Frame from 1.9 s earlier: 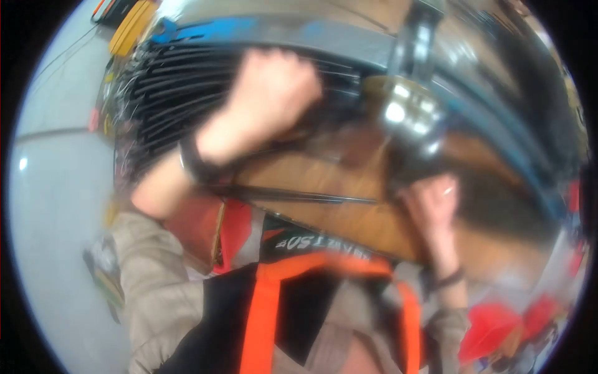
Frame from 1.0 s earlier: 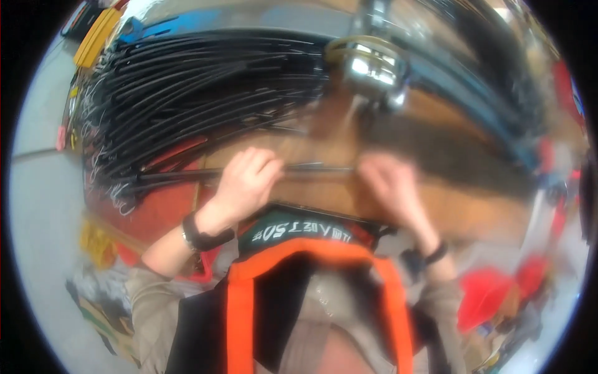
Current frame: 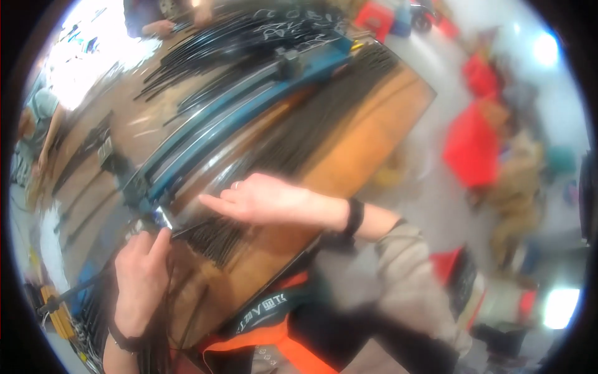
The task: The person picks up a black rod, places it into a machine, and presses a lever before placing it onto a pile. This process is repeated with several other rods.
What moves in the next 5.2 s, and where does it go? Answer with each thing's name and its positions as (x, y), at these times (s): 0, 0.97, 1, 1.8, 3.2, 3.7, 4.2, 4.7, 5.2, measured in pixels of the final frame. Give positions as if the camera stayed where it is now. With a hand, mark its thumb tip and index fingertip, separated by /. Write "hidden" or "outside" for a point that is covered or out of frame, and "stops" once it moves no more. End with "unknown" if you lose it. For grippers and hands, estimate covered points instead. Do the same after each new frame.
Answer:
black rod: (121, 266) (161, 169) (160, 175) (111, 232) (77, 282) (104, 247) (103, 237) (111, 223) (110, 196)
long thin spring: (252, 203) (286, 146) (287, 147) (222, 160) hidden hidden hidden hidden hidden
machine's sliding metal block with lever: (288, 64) (288, 64) (288, 64) (288, 64) (253, 81) (296, 64) (256, 91) (306, 65) (306, 65)
left hand: (164, 252)/(167, 236) (189, 168)/(208, 152) (182, 166)/(199, 148) (126, 223)/(134, 198) (86, 266)/(81, 258) (137, 189)/(136, 192) (135, 193)/(134, 197) (132, 195)/(129, 199) (137, 182)/(133, 179)
right hand: (234, 208)/(206, 192) (270, 130)/(262, 110) (267, 131)/(259, 110) (221, 170)/(210, 149) (230, 100)/(227, 101) (281, 73)/(280, 70) (252, 120)/(238, 109) (223, 173)/(209, 161) (228, 202)/(213, 181)

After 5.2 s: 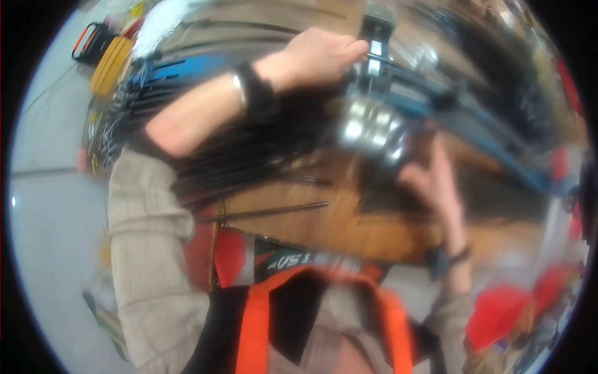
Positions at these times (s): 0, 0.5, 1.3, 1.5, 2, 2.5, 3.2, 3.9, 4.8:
black rod: hidden hidden (201, 196) (203, 195) (334, 126) (417, 104) (340, 84) (159, 53) (239, 48)
long thin spring: hidden hidden hidden hidden (458, 173) (480, 176) (447, 157) hidden hidden
machine's sliding metal block with lever: (448, 98) (448, 98) (448, 98) (448, 98) (448, 98) (448, 98) (448, 98) (380, 59) (513, 143)
left hand: (343, 57)/(341, 50) (229, 122)/(221, 99) (287, 188)/(289, 174) (299, 196)/(303, 179) (360, 150)/(384, 143) (431, 129)/(449, 130) (355, 94)/(393, 90) (170, 53)/(170, 38) (334, 57)/(327, 53)
right hand: (400, 168)/(408, 140) (381, 202)/(385, 196) (370, 184)/(375, 186) (384, 186)/(382, 185) (433, 180)/(457, 166) (479, 170)/(492, 159) (445, 152)/(458, 136) (359, 46)/(357, 41) (506, 137)/(507, 131)

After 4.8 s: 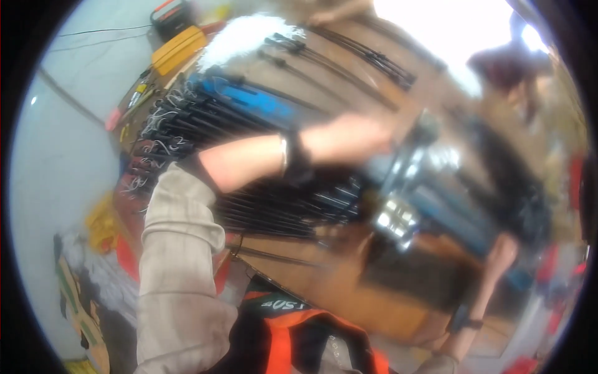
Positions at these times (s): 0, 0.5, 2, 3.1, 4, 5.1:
black rod: hidden hidden hidden (272, 218) (422, 204) (422, 189)
long thin spring: hidden hidden hidden (418, 277) (464, 271) (467, 266)
machine's sliding metal block with lever: (505, 243) (505, 239) hidden hidden (521, 267) (521, 267)
left hand: (385, 150)/(381, 144) (385, 154)/(379, 147) (337, 132)/(335, 128) (310, 237)/(321, 230) (420, 221)/(446, 221) (412, 201)/(439, 205)
right hand: (501, 238)/(502, 233) (497, 238)/(500, 230) (388, 267)/(402, 252) (378, 262)/(384, 253) (459, 262)/(477, 255) (461, 262)/(483, 254)

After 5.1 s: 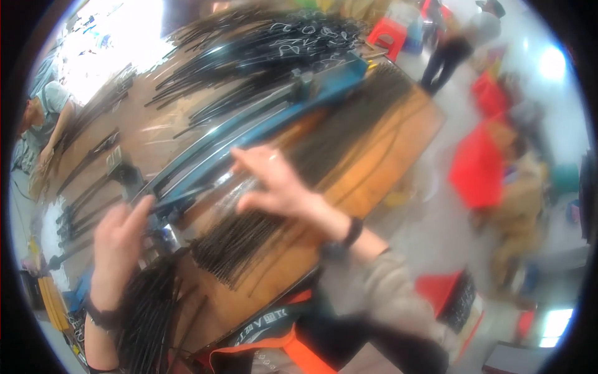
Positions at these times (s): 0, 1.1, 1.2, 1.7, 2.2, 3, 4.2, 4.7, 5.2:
black rod: (131, 218) (58, 285) (63, 291) (73, 286) (95, 260) (99, 243) (83, 239) hidden hidden
black rod: hidden hidden hidden hidden hidden hidden hidden (126, 319) (140, 323)
machine's sliding metal block with lever: (301, 88) (140, 184) (139, 185) (242, 112) (301, 84) (240, 132) hidden hidden hidden
left hand: (143, 226)/(151, 202) (61, 285)/(56, 276) (66, 290)/(60, 282) (79, 276)/(74, 267) (127, 211)/(126, 215) (124, 213)/(123, 217) (96, 228)/(93, 225) (146, 289)/(137, 287) (191, 292)/(186, 290)
right hand: (234, 180)/(228, 153) (118, 195)/(116, 189) (115, 198)/(114, 192) (215, 133)/(214, 134) (280, 97)/(278, 93) (235, 168)/(219, 158) (234, 262)/(213, 244) (217, 249)/(212, 244) (221, 262)/(213, 257)

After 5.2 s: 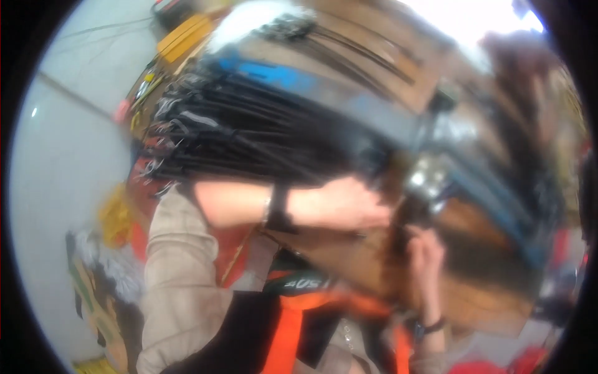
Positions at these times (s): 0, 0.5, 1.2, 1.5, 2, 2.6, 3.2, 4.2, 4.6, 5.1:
black rod: (285, 168) (328, 189) (457, 163) (458, 160) (448, 169) (435, 161) (429, 144) (270, 60) (285, 72) (326, 86)
long thin spring: (444, 245) (425, 282) (491, 244) (499, 247) (498, 268) (483, 240) (473, 213) hidden hidden hidden
machine's sliding metal block with lever: hidden (530, 226) (530, 226) (530, 226) (530, 226) (530, 226) (530, 226) (425, 120) (513, 194) (519, 212)
left hand: (374, 222)/(369, 215) (370, 227)/(357, 222) (458, 184)/(480, 185) (459, 188)/(476, 188) (447, 198)/(468, 198) (440, 184)/(462, 189) (421, 150)/(450, 154) (278, 67)/(285, 52) (302, 82)/(318, 70) (400, 122)/(394, 117)
right hand: (411, 237)/(410, 227) (396, 254)/(402, 235) (482, 229)/(500, 219) (491, 235)/(505, 228) (514, 262)/(516, 264) (493, 233)/(503, 227) (473, 215)/(481, 204) (411, 104)/(409, 100) (502, 190)/(502, 189) (514, 208)/(516, 202)

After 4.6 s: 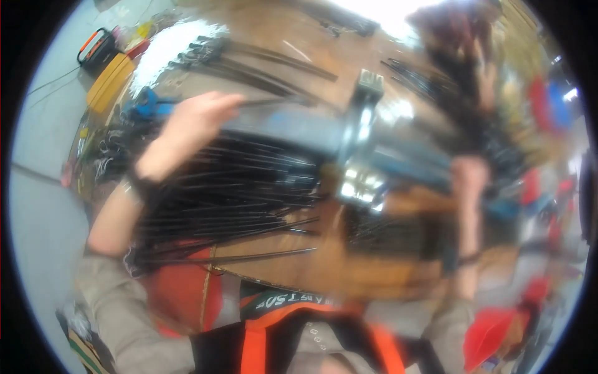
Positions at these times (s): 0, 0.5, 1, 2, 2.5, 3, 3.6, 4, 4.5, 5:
black rod: (206, 108) (253, 108) (267, 105) (297, 93) hidden hidden hidden hidden hidden hidden
black rod: hidden hidden hidden hidden hidden (208, 174) (279, 207) (288, 207) (390, 166) (412, 179)
long thin spring: hidden hidden hidden hidden hidden hidden (413, 253) (391, 256) (451, 231) (473, 233)
machine's sliding metal block with lever: (469, 168) (479, 182) (450, 176) (488, 190) stops
left hand: (225, 114)/(239, 97) (335, 128)/(328, 125) (336, 122)/(327, 122) (323, 96)/(324, 91) (263, 180)/(259, 175) (255, 171)/(251, 165) (318, 225)/(330, 215) (324, 230)/(325, 224) (402, 192)/(418, 190) (411, 199)/(438, 200)
right hand: (457, 168)/(457, 167) (473, 180)/(475, 174) (441, 192)/(445, 177) (373, 216)/(382, 195) (361, 233)/(362, 223) (363, 231)/(363, 225) (352, 236)/(354, 222) (356, 244)/(367, 211) (429, 227)/(449, 211) (469, 222)/(477, 218)

